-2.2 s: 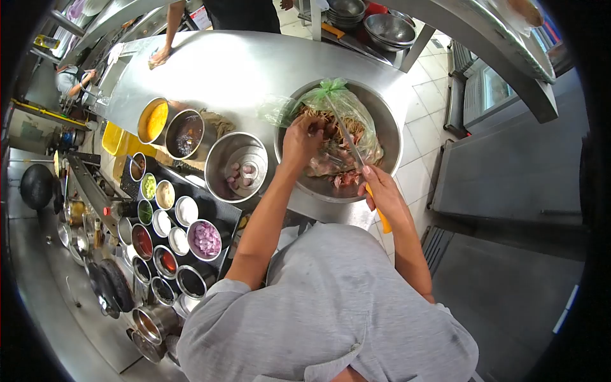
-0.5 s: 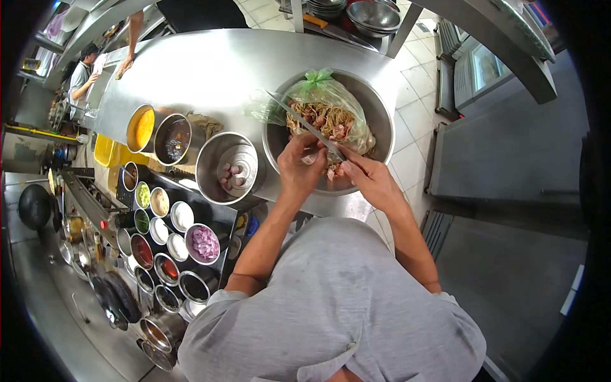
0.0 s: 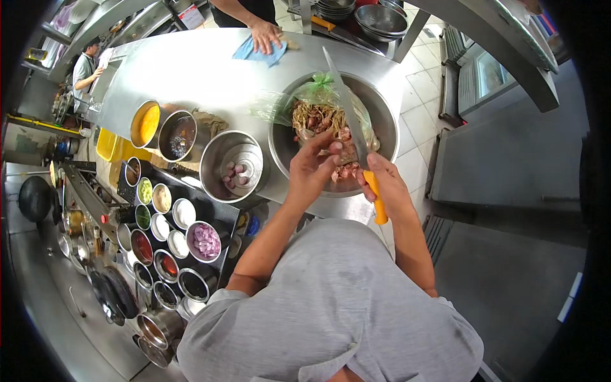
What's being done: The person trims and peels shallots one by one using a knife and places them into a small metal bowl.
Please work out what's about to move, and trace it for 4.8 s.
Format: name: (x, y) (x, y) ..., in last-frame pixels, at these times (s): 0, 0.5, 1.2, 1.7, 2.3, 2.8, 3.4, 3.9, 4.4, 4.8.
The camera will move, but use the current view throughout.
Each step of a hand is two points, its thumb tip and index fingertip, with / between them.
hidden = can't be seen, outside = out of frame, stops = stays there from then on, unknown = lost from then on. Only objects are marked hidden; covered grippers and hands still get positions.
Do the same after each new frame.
knife with orange handle: (357, 138) (354, 154) (330, 154) (334, 151) (353, 145) (330, 144) (317, 152) (343, 141) (324, 155) (344, 147)
small purple shallot: (334, 148) (326, 141) (314, 150) (326, 156) (329, 150) (328, 152) (330, 152) (334, 158) stops
left hand: (336, 157)/(332, 140) (320, 145)/(322, 131) (324, 146)/(321, 143) (331, 155)/(327, 148) (322, 149)/(330, 141) (323, 152)/(328, 142) (322, 155)/(329, 145) (326, 160)/(335, 148) (323, 159)/(327, 152) (327, 162)/(335, 152)
right hand: (369, 155)/(354, 150) (364, 167)/(356, 152) (355, 183)/(352, 159) (348, 173)/(342, 157) (366, 165)/(358, 150) (354, 173)/(349, 147) (347, 183)/(344, 151) (364, 173)/(343, 170) (352, 186)/(342, 158) (364, 176)/(349, 156)

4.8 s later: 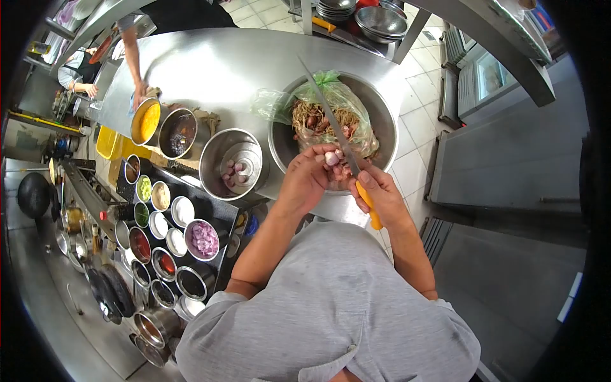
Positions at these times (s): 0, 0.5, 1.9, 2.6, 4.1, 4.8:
knife with orange handle: (344, 143) (357, 133) (351, 144) (353, 145) (323, 145) (335, 141)
small purple shallot: (331, 159) (330, 154) (326, 139) (329, 142) (326, 154) (327, 155)
left hand: (326, 158)/(334, 149) (322, 153)/(331, 145) (322, 145)/(324, 132) (325, 147)/(327, 134) (327, 160)/(326, 147) (326, 159)/(325, 146)
right hand: (363, 172)/(348, 153) (371, 158)/(355, 145) (362, 155)/(358, 154) (361, 157)/(354, 141) (350, 179)/(341, 152) (355, 171)/(339, 155)

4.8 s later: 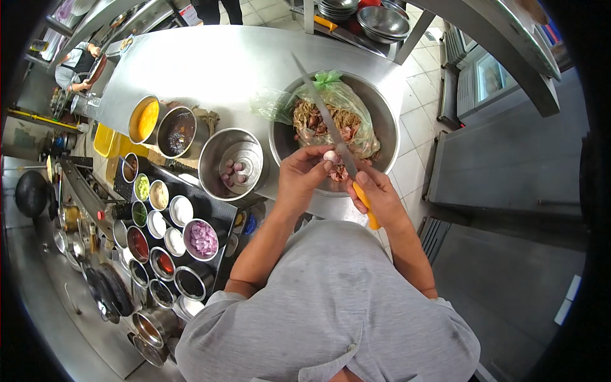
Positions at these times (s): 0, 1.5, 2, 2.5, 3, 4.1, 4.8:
knife with orange handle: (339, 143) (317, 152) (343, 144) (355, 146) (346, 158) (371, 146) (369, 143)
right hand: (359, 175)/(342, 158) (347, 188)/(342, 157) (363, 178)/(343, 162) (373, 177)/(350, 166) (366, 189)/(353, 164) (384, 171)/(367, 158) (381, 164)/(373, 161)

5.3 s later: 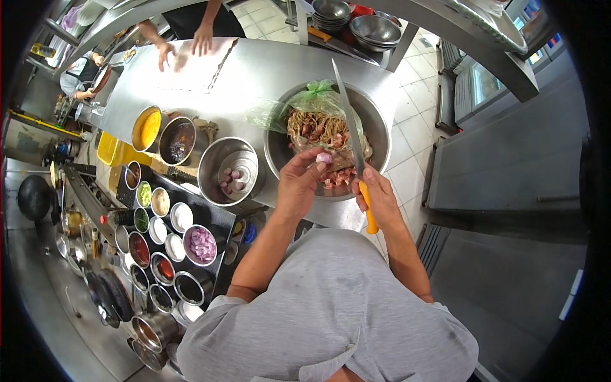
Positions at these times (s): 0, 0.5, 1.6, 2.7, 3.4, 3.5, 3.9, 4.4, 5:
knife with orange handle: (356, 145) (318, 153) (332, 168) (342, 157) (331, 166) (317, 155) (315, 157) (341, 146) (372, 159)
small purple shallot: (324, 159) (320, 162) (323, 161) (321, 159) (326, 160) (326, 159) (324, 162) (322, 165) (227, 162)
left hand: (322, 166)/(321, 150) (320, 167)/(317, 151) (324, 171)/(322, 153) (320, 167)/(319, 149) (327, 168)/(323, 152) (328, 169)/(324, 154) (324, 172)/(320, 157) (318, 171)/(321, 152) (229, 161)/(223, 156)
right hand: (366, 169)/(355, 157) (342, 185)/(340, 158) (351, 183)/(340, 158) (351, 171)/(343, 153) (346, 184)/(339, 160) (342, 189)/(336, 161) (339, 191)/(336, 163) (359, 176)/(341, 165) (382, 162)/(367, 175)

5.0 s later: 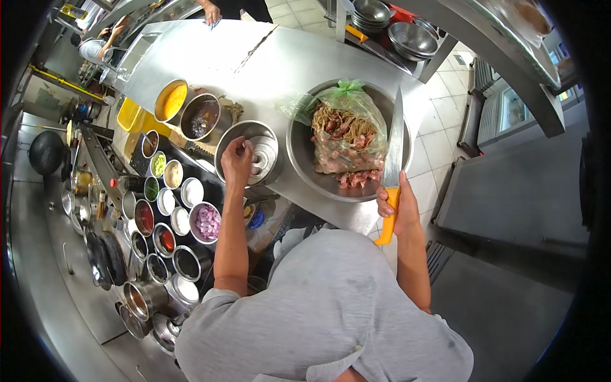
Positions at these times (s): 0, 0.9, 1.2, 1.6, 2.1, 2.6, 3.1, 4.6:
knife with orange handle: (392, 166) (394, 165) (388, 171) (381, 174) (352, 168) (346, 164) (353, 158) (367, 154)
small purple shallot: hidden hidden hidden (339, 131) (326, 142) (326, 151) (333, 152) (343, 167)
left hand: (250, 144)/(245, 139) (350, 167)/(348, 162) (339, 133)/(335, 131) (342, 136)/(339, 126) (330, 149)/(329, 137) (336, 151)/(334, 144) (343, 153)/(340, 145) (354, 168)/(353, 155)
right hand: (402, 171)/(385, 181) (394, 182)/(383, 171) (387, 180)/(381, 178) (383, 185)/(379, 176) (359, 186)/(357, 178) (351, 183)/(352, 172) (365, 180)/(364, 170) (383, 162)/(363, 174)

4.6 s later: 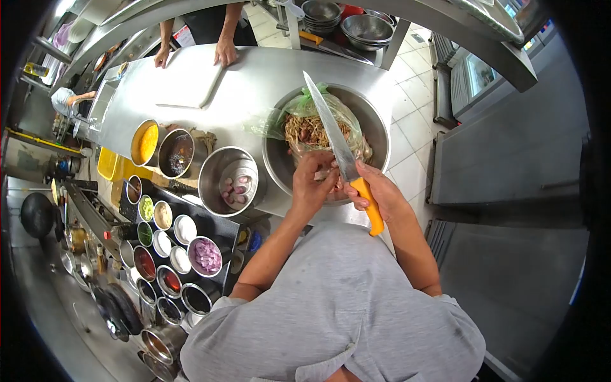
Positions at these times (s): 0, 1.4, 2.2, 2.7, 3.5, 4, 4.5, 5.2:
knife with orange handle: (344, 155) (328, 159) (330, 160) (343, 163) (344, 150) (311, 160) (312, 160) (335, 155)
small purple shallot: (324, 173) (317, 159) (315, 158) (333, 172) (321, 158) hidden hidden (325, 163)
left hand: (335, 171)/(331, 159) (319, 157)/(321, 149) (321, 156)/(323, 151) (339, 172)/(339, 165) (318, 160)/(322, 151) (319, 165)/(322, 154) (321, 166)/(321, 158) (325, 165)/(327, 153)
right hand: (361, 159)/(344, 175) (353, 184)/(348, 163) (353, 188)/(349, 171) (350, 176)/(345, 159) (356, 166)/(348, 157) (337, 181)/(334, 151) (340, 185)/(337, 158) (353, 168)/(348, 186)

